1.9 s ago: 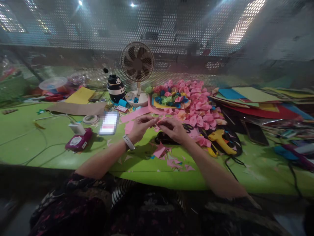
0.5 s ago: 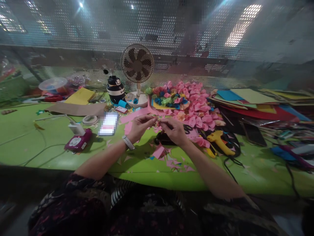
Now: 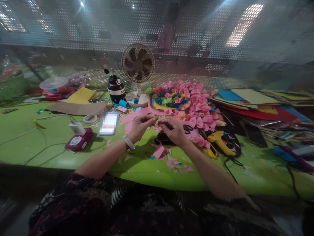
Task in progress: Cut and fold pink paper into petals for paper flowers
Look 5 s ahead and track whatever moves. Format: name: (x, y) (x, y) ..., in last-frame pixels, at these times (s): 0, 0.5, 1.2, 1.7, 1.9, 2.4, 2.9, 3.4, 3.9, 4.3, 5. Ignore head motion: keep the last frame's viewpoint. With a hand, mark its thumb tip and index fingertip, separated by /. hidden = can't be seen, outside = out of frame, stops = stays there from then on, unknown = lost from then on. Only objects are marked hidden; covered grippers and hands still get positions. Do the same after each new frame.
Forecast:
left hand: (157, 118)/(155, 120) (158, 119)/(156, 121) (158, 120)/(154, 122) (149, 110)/(146, 112) (157, 120)/(154, 119) (160, 125)/(159, 125) (160, 126)/(158, 123) (159, 126)/(159, 123) (158, 125)/(157, 124) (151, 130)/(151, 132) (154, 121)/(155, 116)
right hand: (160, 124)/(158, 124) (159, 126)/(159, 123) (158, 125)/(158, 125) (164, 121)/(164, 121) (174, 122)/(174, 123) (160, 126)/(157, 122) (162, 123)/(158, 122) (161, 124)/(157, 122) (165, 121)/(163, 119) (167, 125)/(164, 122) (166, 122)/(167, 123)

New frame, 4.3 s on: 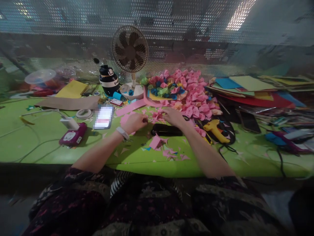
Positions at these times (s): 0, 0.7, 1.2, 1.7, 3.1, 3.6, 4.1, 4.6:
yellow hot glue gun: (215, 128) (215, 128) (215, 128) (216, 128) (166, 113) (166, 116) (165, 117) (164, 118)
folded pink paper petal: (158, 116) (159, 113) (156, 116) (153, 116) (146, 114) stops
left hand: (147, 123)/(147, 124) (149, 113)/(151, 107) (154, 117)/(152, 115) (153, 113)/(149, 115) (148, 118)/(144, 117) stops
right hand: (163, 116)/(160, 114) (162, 113)/(163, 114) (158, 119)/(159, 118) (213, 127)/(215, 124) (160, 123)/(160, 118) (161, 125)/(160, 119) (160, 125)/(158, 120) (160, 128)/(158, 123)

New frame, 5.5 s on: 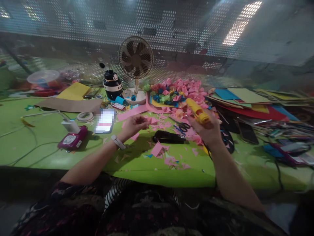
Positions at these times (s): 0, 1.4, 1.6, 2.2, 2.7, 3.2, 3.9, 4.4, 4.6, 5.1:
yellow hot glue gun: (198, 113) (221, 143) stops
folded pink paper petal: (151, 121) (146, 114) (146, 114) (144, 114) (144, 118) (149, 121) (149, 118) (149, 115) (151, 117) (151, 118)
left hand: (151, 123)/(146, 123) (145, 116)/(140, 117) (144, 116)/(140, 117) (144, 115)/(140, 116) (145, 115)/(144, 118) (149, 120)/(149, 123) (149, 120)/(147, 120) (149, 118)/(146, 119) (149, 120)/(146, 119) (150, 123)/(149, 120)
right hand: (191, 118)/(197, 118) (150, 131)/(153, 129) (150, 131)/(151, 129) (153, 127)/(151, 127) (152, 123)/(150, 123) (154, 124)/(150, 124) (153, 123)/(151, 122) (154, 119)/(152, 120) stops

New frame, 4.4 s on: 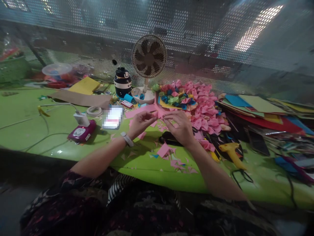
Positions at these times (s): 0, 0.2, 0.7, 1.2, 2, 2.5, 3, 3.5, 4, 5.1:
left hand: (159, 118)/(155, 118) (159, 120)/(155, 119) (159, 123)/(158, 120) (158, 124)/(159, 120) (160, 125)/(160, 123) (158, 125)/(160, 123) (155, 120)/(155, 117) (154, 120)/(157, 117) (156, 117)/(154, 119) (158, 120)/(152, 128)

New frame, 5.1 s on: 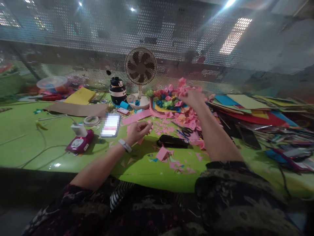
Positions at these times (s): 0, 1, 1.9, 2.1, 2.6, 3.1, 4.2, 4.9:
pink paper square: hidden (138, 126) (136, 128) (136, 127) (151, 128) (154, 127) (158, 128) (159, 127)
left hand: (154, 125)/(149, 133) (165, 149)/(155, 151) (166, 157)/(163, 157) (166, 152)/(162, 153) (155, 122)/(155, 119) (154, 122)/(152, 123) (158, 128)/(158, 121) (159, 128)/(158, 121)

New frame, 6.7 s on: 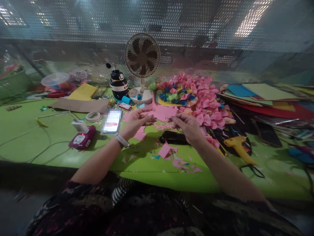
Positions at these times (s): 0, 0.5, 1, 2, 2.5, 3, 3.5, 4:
pink paper square: (163, 113) (158, 121) (159, 124) (163, 125) (162, 126) (164, 127) (164, 128) (166, 125)
left hand: (155, 116)/(153, 111) (157, 118)/(151, 123) (161, 125)/(154, 127) (163, 130)/(166, 127) (164, 127)/(167, 128) (166, 131)/(165, 133) (166, 131)/(163, 136) (161, 124)/(161, 127)
right hand: (169, 118)/(171, 122) (167, 128)/(164, 120) (164, 130)/(159, 130) (164, 124)/(167, 126) (164, 125)/(167, 126) (166, 123)/(170, 129) (163, 127)/(164, 124) (170, 122)/(165, 118)

